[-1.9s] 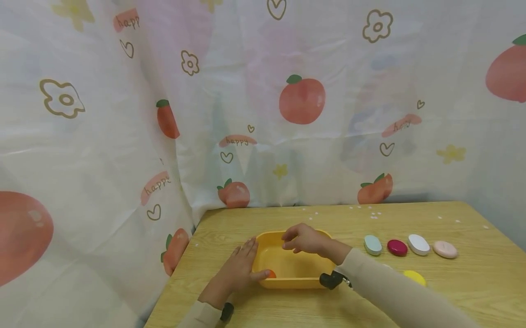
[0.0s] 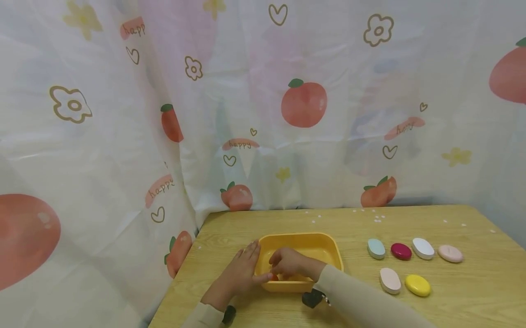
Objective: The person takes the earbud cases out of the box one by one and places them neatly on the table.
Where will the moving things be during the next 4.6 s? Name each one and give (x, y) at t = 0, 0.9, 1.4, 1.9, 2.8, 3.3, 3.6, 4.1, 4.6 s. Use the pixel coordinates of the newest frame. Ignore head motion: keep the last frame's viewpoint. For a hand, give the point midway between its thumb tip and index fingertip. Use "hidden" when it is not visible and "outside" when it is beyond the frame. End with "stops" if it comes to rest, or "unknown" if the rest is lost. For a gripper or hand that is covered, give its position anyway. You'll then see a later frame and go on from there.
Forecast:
orange earbud case: (275, 277) hidden hidden hidden (273, 268) (279, 265) (285, 264) (299, 257) (309, 256)
right hand: (280, 268) (276, 273) (278, 277) (280, 276) (280, 268) (285, 263) (290, 262) (304, 255) (313, 254)

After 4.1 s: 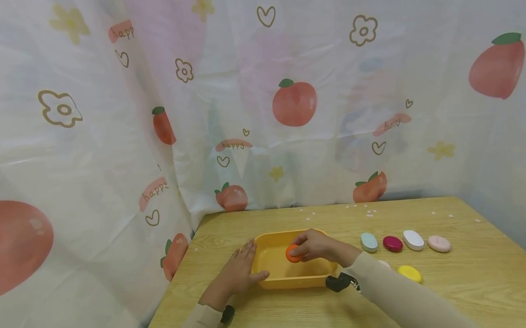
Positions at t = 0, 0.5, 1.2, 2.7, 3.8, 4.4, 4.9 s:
orange earbud case: (294, 253) (304, 252) (319, 248) (348, 248) (378, 257) (396, 260) (408, 262)
right hand: (299, 251) (308, 249) (323, 246) (351, 244) (381, 252) (399, 256) (412, 258)

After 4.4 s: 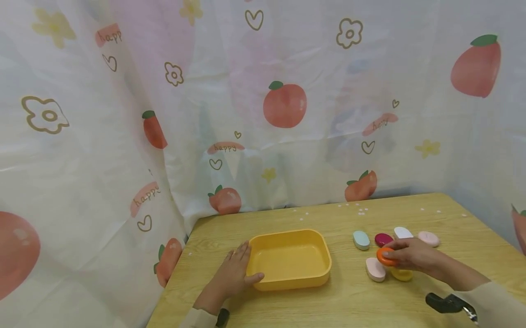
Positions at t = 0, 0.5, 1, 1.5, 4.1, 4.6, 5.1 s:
orange earbud case: (387, 256) (398, 257) (410, 258) (419, 262) hidden (426, 271) (426, 271)
right hand: (390, 252) (402, 254) (414, 254) (424, 258) unknown

